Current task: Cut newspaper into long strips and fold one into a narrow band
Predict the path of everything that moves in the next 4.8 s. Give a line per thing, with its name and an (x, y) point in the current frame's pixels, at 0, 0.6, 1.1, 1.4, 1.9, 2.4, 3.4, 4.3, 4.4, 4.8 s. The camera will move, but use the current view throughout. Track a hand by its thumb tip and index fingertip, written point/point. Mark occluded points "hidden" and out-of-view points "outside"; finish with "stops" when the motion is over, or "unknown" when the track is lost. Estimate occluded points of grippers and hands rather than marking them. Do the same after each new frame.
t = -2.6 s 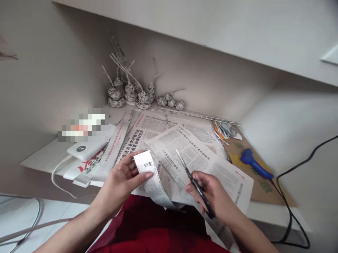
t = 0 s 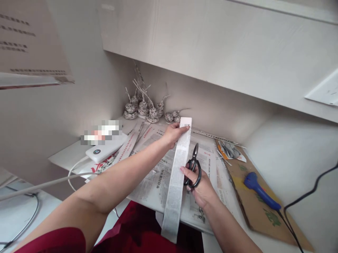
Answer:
black-handled scissors: (193, 162) (193, 152) (194, 153) (191, 154) (195, 153) (197, 153) (194, 154) (199, 151) (199, 152) (193, 153)
long folded newspaper strip: (177, 179) (188, 172) (177, 152) (179, 157) (180, 151) (183, 142) (184, 140) (182, 140) (182, 139) (172, 126)
left hand: (188, 123)/(187, 124) (184, 134)/(189, 137) (185, 137)/(177, 138) (181, 133)/(174, 134) (189, 147)/(183, 149) (193, 153)/(188, 155) (190, 152)/(185, 156) (189, 150)/(185, 153) (190, 149)/(186, 152) (181, 134)/(178, 135)
right hand: (181, 166)/(185, 169) (184, 150)/(184, 156) (183, 158)/(189, 160) (181, 159)/(186, 162) (184, 158)/(188, 159) (186, 156)/(190, 158) (182, 156)/(187, 159) (189, 152)/(192, 157) (189, 152)/(191, 157) (186, 155)/(187, 161)

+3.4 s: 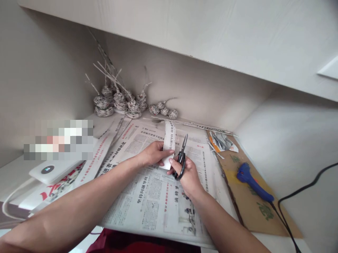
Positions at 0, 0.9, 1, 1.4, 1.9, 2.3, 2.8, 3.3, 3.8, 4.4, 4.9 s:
black-handled scissors: (182, 155) (188, 151) (187, 151) (180, 155) (173, 163) (170, 166) (170, 165) (170, 165) (169, 165) (175, 160) (175, 158)
long folded newspaper strip: (170, 139) (168, 138) (167, 138) (153, 123) (147, 121) (147, 120) (149, 122) (151, 124) (154, 128) (153, 126) (157, 128)
left hand: (177, 153)/(172, 157) (176, 151)/(171, 154) (177, 150)/(172, 152) (165, 132)/(162, 133) (156, 127)/(158, 129) (156, 127)/(158, 129) (156, 128)/(159, 129) (158, 129)/(161, 131) (160, 132)/(163, 134) (160, 132)/(162, 133) (169, 146)/(169, 138)
right hand: (167, 160)/(174, 161) (176, 154)/(180, 158) (175, 154)/(179, 159) (170, 159)/(174, 165) (173, 169)/(166, 178) (166, 172)/(163, 182) (166, 171)/(163, 180) (165, 169)/(163, 180) (168, 165)/(163, 178) (174, 161)/(167, 174) (176, 159)/(166, 173)

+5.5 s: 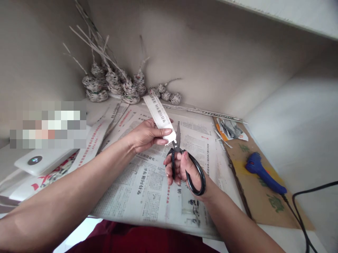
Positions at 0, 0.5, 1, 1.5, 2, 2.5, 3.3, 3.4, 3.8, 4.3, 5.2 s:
long folded newspaper strip: (158, 115) (159, 116) (156, 117) (158, 120) (159, 122) (158, 120) (161, 123) (165, 128) (165, 128) (160, 130) (166, 137)
left hand: (172, 132)/(172, 123) (173, 132)/(172, 123) (163, 117)/(164, 117) (167, 128)/(166, 119) (168, 130)/(167, 121) (165, 123)/(165, 119) (172, 133)/(169, 129) (174, 136)/(171, 132) (175, 136)/(172, 131) (162, 120)/(164, 111) (167, 129)/(169, 117)
right hand: (184, 150)/(166, 164) (197, 146)/(173, 168) (178, 152)/(174, 171) (186, 149)/(169, 170) (192, 146)/(171, 170) (182, 150)/(174, 172) (184, 150)/(167, 168) (186, 148)/(167, 167) (189, 147)/(174, 169) (178, 152)/(174, 174) (175, 152)/(173, 168)

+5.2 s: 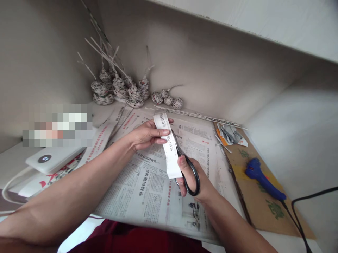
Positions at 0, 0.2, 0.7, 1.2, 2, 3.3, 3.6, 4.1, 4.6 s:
long folded newspaper strip: (168, 141) (164, 141) (174, 149) (170, 145) (172, 149) (172, 151) (170, 153) (171, 159) (174, 161)
left hand: (170, 133)/(171, 121) (163, 124)/(164, 116) (175, 136)/(175, 120) (169, 128)/(171, 115) (173, 135)/(174, 118) (171, 135)/(172, 123) (167, 130)/(168, 121) (170, 134)/(169, 126) (171, 134)/(170, 126)
right hand: (176, 154)/(174, 170) (176, 157)/(176, 174) (186, 152)/(174, 178) (180, 155)/(177, 172) (185, 154)/(172, 175) unknown

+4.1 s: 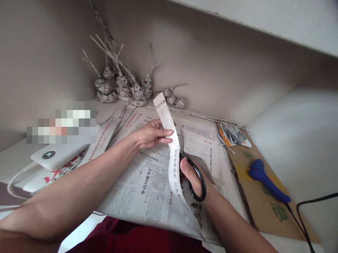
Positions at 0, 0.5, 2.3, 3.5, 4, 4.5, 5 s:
long folded newspaper strip: (174, 158) (177, 161) (179, 168) (176, 173) (171, 178) (173, 178) (173, 181)
left hand: (174, 133)/(173, 125) (175, 134)/(173, 126) (178, 133)/(175, 129) (176, 128)/(175, 127) (179, 135)/(179, 135) (179, 133)/(177, 132) (183, 140)/(180, 139)
right hand: (180, 157)/(179, 175) (181, 155)/(180, 173) (186, 153)/(179, 171) (184, 154)/(179, 171) (188, 153)/(175, 173) (183, 153)/(178, 170) (187, 152)/(178, 169)

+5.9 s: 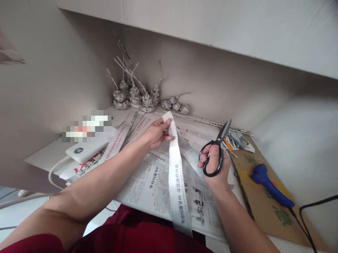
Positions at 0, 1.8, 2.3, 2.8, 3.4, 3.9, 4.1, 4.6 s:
black-handled scissors: (218, 143) (195, 150) (192, 152) (192, 152) (195, 150) (215, 155) (232, 177) (253, 200)
long folded newspaper strip: (176, 172) (124, 148) (121, 153) (113, 149) stops
cut newspaper sheet: (182, 144) (182, 144) (182, 144) (170, 145) (169, 144) (178, 158) stops
left hand: (175, 120)/(173, 122) (144, 110)/(143, 106) (139, 119)/(139, 110) (138, 115)/(136, 109) (172, 166)/(174, 170) (168, 165)/(175, 165) stops
right hand: (212, 144)/(204, 154) (185, 149)/(193, 159) (182, 151)/(190, 159) (182, 151)/(192, 160) (185, 149)/(195, 159) (205, 150)/(209, 159) (219, 179)/(230, 187) (251, 209)/(264, 224)

